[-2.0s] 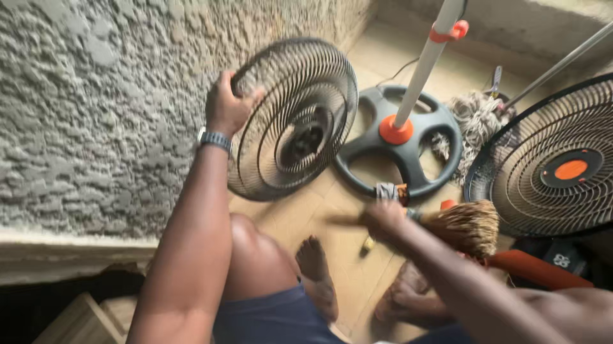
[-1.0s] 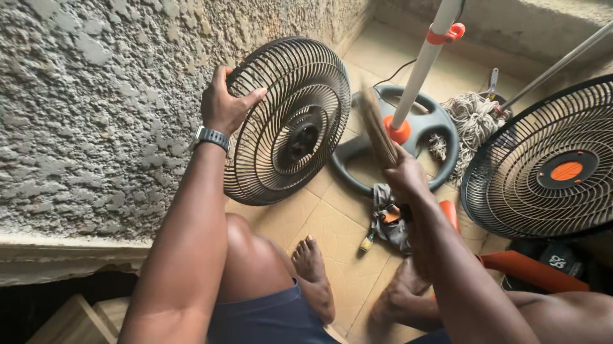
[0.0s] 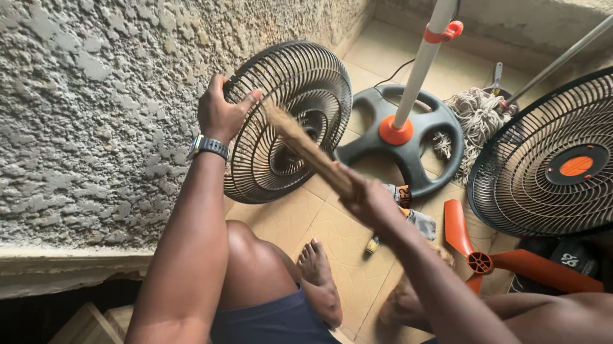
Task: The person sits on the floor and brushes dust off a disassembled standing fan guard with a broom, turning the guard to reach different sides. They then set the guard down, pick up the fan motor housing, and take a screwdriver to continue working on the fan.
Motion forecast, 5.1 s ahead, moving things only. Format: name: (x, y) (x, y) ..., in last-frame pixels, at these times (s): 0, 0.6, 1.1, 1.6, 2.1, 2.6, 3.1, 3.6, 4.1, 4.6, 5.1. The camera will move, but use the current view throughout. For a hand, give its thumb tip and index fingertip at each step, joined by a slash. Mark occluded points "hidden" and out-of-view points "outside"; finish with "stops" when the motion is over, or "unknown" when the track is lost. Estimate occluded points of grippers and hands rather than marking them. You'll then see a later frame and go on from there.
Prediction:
black fan guard with black hub: (287, 122) (288, 120) (288, 123) (284, 126) (277, 118) (284, 116) (298, 135) (288, 135) (289, 135) (290, 133) (283, 127)
straw hand broom: (352, 189) (349, 185) (374, 179) (384, 189) (346, 180) (373, 161) (390, 156) (461, 164) (429, 181) (385, 161) (395, 136)
left hand: (260, 93)/(232, 88) (258, 91)/(235, 77) (263, 90)/(234, 76) (260, 95)/(238, 73) (244, 74)/(234, 94) (262, 69)/(250, 89) (277, 83)/(265, 91) (264, 78)/(247, 102) (250, 76)/(235, 111) (239, 77)/(230, 107) (235, 75)/(229, 105)
right hand: (346, 201)/(343, 166) (339, 197)/(338, 153) (364, 192)/(371, 157) (369, 196)/(375, 167) (335, 197)/(337, 142) (367, 177)/(366, 135) (393, 168)/(376, 120) (440, 152)/(435, 135) (413, 178)/(404, 146) (384, 168)/(375, 145) (382, 148)/(388, 127)

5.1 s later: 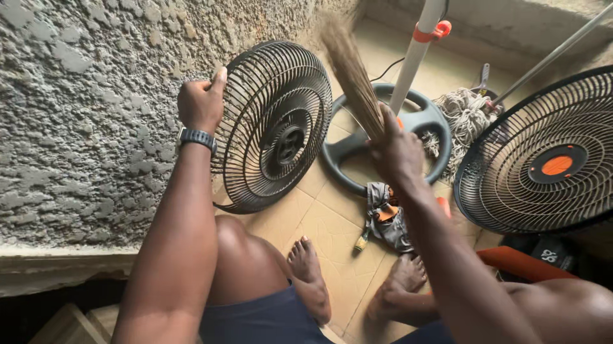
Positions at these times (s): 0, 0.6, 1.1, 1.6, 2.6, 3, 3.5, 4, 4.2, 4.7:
straw hand broom: (385, 139) (401, 152) (365, 218) (362, 185) (349, 195) (381, 142) (385, 209) (357, 198) (395, 223) (364, 181)
left hand: (224, 70)/(217, 102) (214, 71)/(211, 106) (217, 71)/(214, 104) (218, 67)/(221, 102) (228, 70)/(219, 94) (224, 70)/(214, 99) (223, 73)/(214, 101) (224, 76)/(222, 89) (210, 74)/(212, 74) (231, 66)/(223, 66)
right hand: (373, 150)/(379, 129) (382, 151)/(388, 145) (352, 225)/(345, 212) (359, 182)/(355, 178) (339, 195)/(333, 180) (360, 157)/(375, 121) (361, 210)/(357, 203) (344, 202)/(348, 204) (365, 224)/(359, 214) (345, 183)/(347, 168)

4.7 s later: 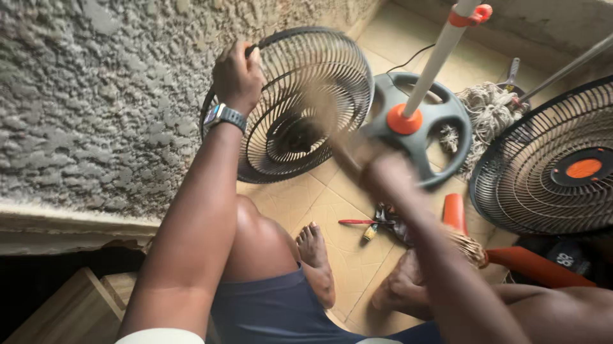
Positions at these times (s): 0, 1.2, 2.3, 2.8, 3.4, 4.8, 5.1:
straw hand broom: (381, 174) (439, 156) (379, 200) (424, 148) (419, 164) (434, 152) (378, 175)
left hand: (256, 47)/(248, 47) (249, 43)/(240, 71) (247, 50)/(237, 84) (239, 50)/(234, 83) (241, 46)/(234, 76) (236, 52)/(230, 83) (237, 54)/(234, 83)
right hand: (362, 175)/(364, 159) (415, 149)/(410, 136) (367, 193)/(366, 187) (396, 173)/(394, 143) (396, 166)/(400, 153) (400, 146)/(401, 127) (359, 177)/(357, 159)

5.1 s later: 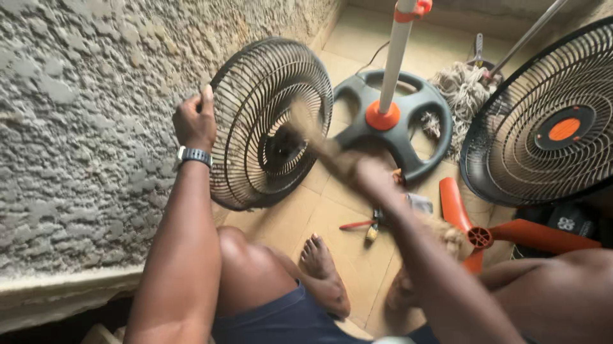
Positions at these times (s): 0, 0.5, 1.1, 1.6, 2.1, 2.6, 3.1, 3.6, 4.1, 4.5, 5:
black fan guard with black hub: (270, 124) (269, 125) (268, 124) (270, 125) (270, 125) (271, 126) (269, 126) (273, 125) (277, 137) (277, 134) (273, 132)
straw hand broom: (366, 174) (379, 178) (370, 180) (398, 173) (411, 167) (370, 198) (373, 219) (383, 153) (420, 133) (477, 96) (473, 118)
left hand: (204, 87)/(208, 115) (203, 88)/(204, 115) (199, 87)/(206, 114) (206, 87)/(211, 111) (205, 89)/(210, 116) (207, 87)/(211, 110) (206, 89)/(204, 114) (222, 82)/(215, 88) (221, 83)/(222, 101) (232, 83)/(229, 107) (216, 82)/(211, 109)
right hand: (347, 180)/(342, 162) (362, 180)/(353, 162) (362, 186)/(346, 163) (377, 179)/(373, 171) (384, 173)/(380, 158) (359, 200)/(346, 181) (350, 215)/(351, 211) (365, 156)/(359, 133) (389, 143)/(362, 106) (446, 120)/(437, 88) (437, 132)/(435, 107)

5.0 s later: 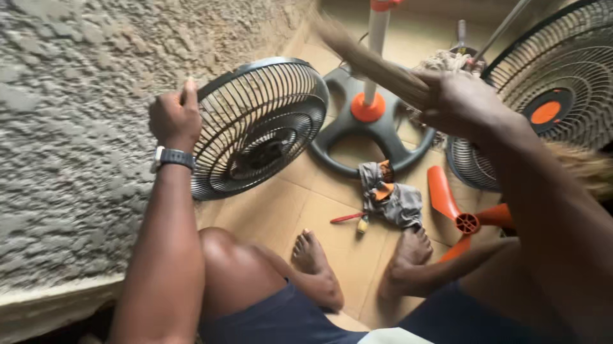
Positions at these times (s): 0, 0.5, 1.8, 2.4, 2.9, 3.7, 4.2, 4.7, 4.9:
black fan guard with black hub: (257, 129) (248, 141) (257, 135) (260, 132) (264, 116) (259, 116) (254, 117) (261, 128) (258, 128)
straw hand broom: (455, 105) (455, 140) (428, 162) (418, 160) (426, 95) (386, 130) (436, 69) (387, 137) (390, 146)
left hand: (193, 80)/(191, 108) (168, 91)/(166, 124) (201, 81)/(198, 109) (199, 84)/(187, 116) (207, 76)/(212, 83) (206, 79)/(207, 109) (194, 86)/(188, 122) (253, 72)/(230, 79) (261, 75)/(240, 83)
right hand: (421, 120)/(417, 96) (417, 143)/(411, 129) (391, 157)/(392, 148) (383, 161)/(381, 147) (396, 96)/(376, 46) (359, 127)/(354, 113) (400, 80)/(396, 67) (370, 138)/(350, 110) (380, 152)/(353, 118)

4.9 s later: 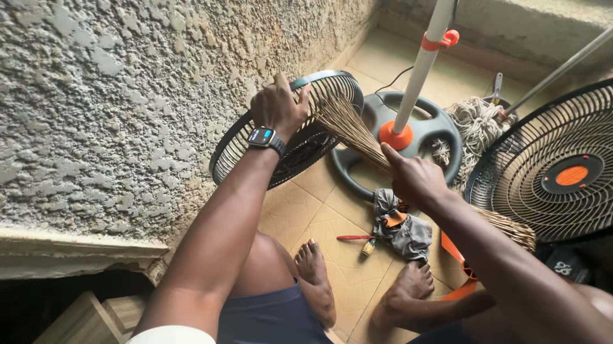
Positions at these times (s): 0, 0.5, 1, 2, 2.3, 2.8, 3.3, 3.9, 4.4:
black fan guard with black hub: (292, 132) (291, 133) (300, 125) (302, 128) (294, 124) (292, 125) (292, 127) (285, 117) (287, 116)
straw hand broom: (414, 174) (418, 182) (399, 186) (397, 159) (447, 161) (434, 191) (386, 154) (403, 180) (392, 178)
left hand: (306, 85)/(285, 89) (302, 82)/(280, 93) (262, 65)/(254, 87) (266, 76)/(255, 97) (252, 79)/(242, 97) (246, 77)/(235, 102) (248, 72)/(241, 98) (237, 72)/(236, 98) (240, 67)/(239, 99)
right hand: (403, 178)/(384, 140) (404, 185)/(384, 150) (373, 171)/(374, 165) (397, 155)/(388, 126) (429, 156)/(414, 127) (406, 180)/(404, 155) (372, 155)/(374, 126) (376, 182)/(377, 171) (377, 183)/(380, 171)

